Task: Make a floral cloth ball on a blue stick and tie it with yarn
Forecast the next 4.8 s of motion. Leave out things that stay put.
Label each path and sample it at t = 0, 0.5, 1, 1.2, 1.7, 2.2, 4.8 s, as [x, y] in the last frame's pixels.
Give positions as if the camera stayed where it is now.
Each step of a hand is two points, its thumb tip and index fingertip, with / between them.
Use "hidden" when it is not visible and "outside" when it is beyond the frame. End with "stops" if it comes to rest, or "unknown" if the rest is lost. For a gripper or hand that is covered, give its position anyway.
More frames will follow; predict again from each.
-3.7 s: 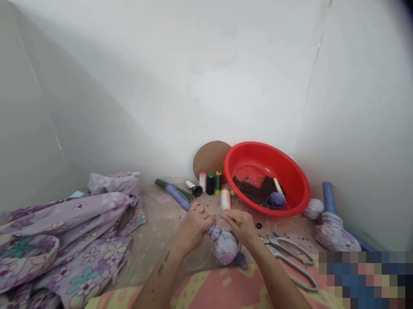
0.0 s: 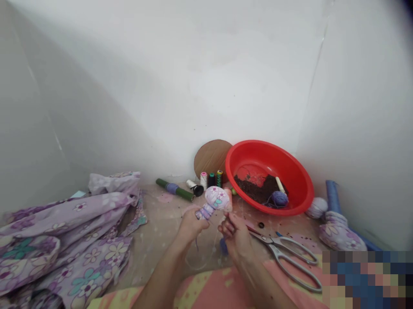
floral cloth ball on blue stick: [212, 205] [206, 209] [210, 218] [211, 223] [227, 245] [220, 212] [226, 215]
small blue yarn bundle: [223, 246] [221, 247] [218, 247] [234, 254] [234, 250] [234, 248] [231, 252]
left hand: [206, 223]/[207, 218] [198, 223]/[198, 213] [202, 223]/[201, 222] [200, 225]/[202, 221] [210, 247]/[214, 245] [216, 227]/[216, 213] [217, 212]/[222, 220]
right hand: [230, 213]/[227, 217] [216, 220]/[209, 222] [218, 219]/[210, 225] [222, 216]/[214, 217] [229, 213]/[222, 213] [224, 212]/[223, 216] unknown

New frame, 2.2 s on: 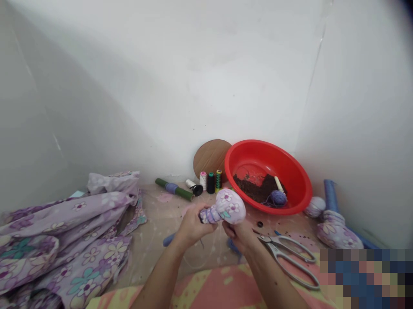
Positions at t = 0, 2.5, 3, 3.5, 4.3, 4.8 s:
floral cloth ball on blue stick: [219, 211] [225, 214] [210, 203] [213, 206] [217, 210] [206, 203]
left hand: [215, 226]/[215, 213] [216, 212]/[221, 220] [198, 204]/[203, 207] unknown

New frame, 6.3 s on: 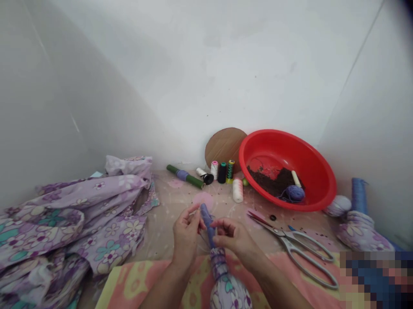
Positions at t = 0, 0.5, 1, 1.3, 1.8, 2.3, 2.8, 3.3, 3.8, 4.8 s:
floral cloth ball on blue stick: [220, 267] [231, 268] [234, 268] [236, 270] [232, 273] [235, 272] [240, 267] [247, 271] [241, 266] [235, 254]
small blue yarn bundle: hidden hidden [208, 227] [208, 229] [207, 218] [206, 208] [214, 224] [214, 223] [218, 218] [223, 225]
left hand: [201, 211]/[199, 205] [199, 217]/[198, 210] [200, 247]/[203, 237] [201, 245]/[204, 234] [224, 213]/[226, 204] [233, 210]/[238, 200] [219, 226]/[214, 219] [239, 259]/[232, 239] [236, 241]/[239, 237] [222, 212]/[220, 224]
right hand: [215, 241]/[211, 229] [232, 256]/[221, 233] [233, 254]/[226, 234] [234, 254]/[227, 235] [233, 254]/[226, 246] [222, 245]/[222, 254] [230, 235]/[234, 249] [229, 228]/[232, 239] [233, 215]/[233, 225] [230, 214]/[232, 222]

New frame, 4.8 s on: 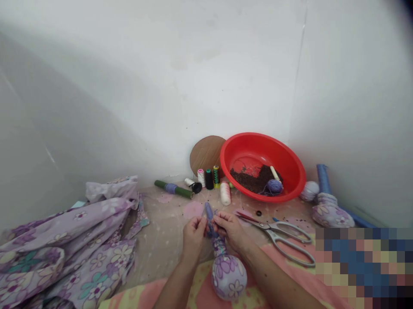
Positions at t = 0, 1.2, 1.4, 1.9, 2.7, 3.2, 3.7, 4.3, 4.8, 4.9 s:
left hand: [208, 218]/[208, 230] [208, 226]/[209, 234] [205, 221]/[209, 229] [210, 223]/[210, 234] [202, 225]/[198, 233] [204, 224]/[203, 236] [215, 232]/[213, 241] [214, 231]/[214, 239] [211, 229]/[212, 237] [211, 228]/[212, 237]
right hand: [214, 218]/[217, 226] [214, 229]/[216, 226] [215, 231]/[216, 234] [215, 225]/[214, 234] [222, 225]/[227, 226] [219, 227]/[225, 228] [225, 214]/[220, 219] [219, 210]/[218, 216] unknown

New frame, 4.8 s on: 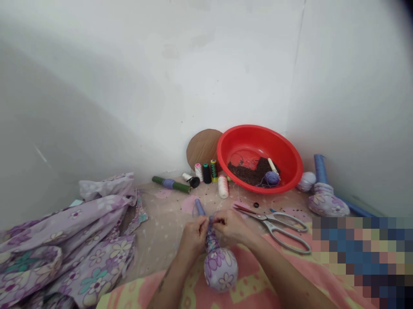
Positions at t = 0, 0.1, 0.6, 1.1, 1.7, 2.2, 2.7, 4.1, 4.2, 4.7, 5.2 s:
left hand: [208, 222]/[210, 230] [207, 221]/[210, 230] [202, 225]/[204, 223] [203, 230]/[201, 241] [204, 226]/[201, 239] [206, 219]/[208, 229] [197, 213]/[195, 200] [213, 229]/[213, 237] stops

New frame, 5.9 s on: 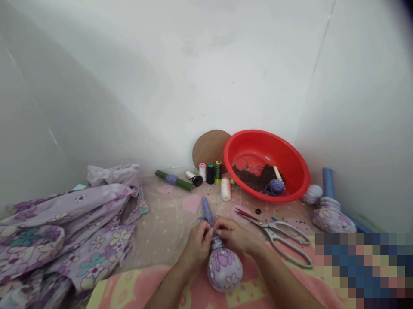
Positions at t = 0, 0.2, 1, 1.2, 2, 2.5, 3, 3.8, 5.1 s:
floral cloth ball on blue stick: [218, 250] [218, 250] [218, 250] [218, 250] [218, 250] [218, 249] [218, 249] hidden [236, 239]
small blue yarn bundle: [201, 219] [202, 219] [201, 219] [201, 219] [201, 219] [202, 219] [203, 220] [206, 222] [177, 215]
left hand: [213, 229]/[212, 238] [212, 229]/[212, 238] [212, 230]/[210, 238] [213, 230]/[211, 237] [211, 230]/[209, 237] [212, 230]/[208, 236] [206, 225]/[202, 232] [198, 219]/[207, 206] [171, 204]/[171, 205]
right hand: [218, 233]/[216, 235] [217, 239]/[217, 236] [217, 234]/[214, 233] [217, 231]/[209, 229] [218, 227]/[216, 226] [221, 220]/[221, 222] [225, 230]/[222, 230] unknown

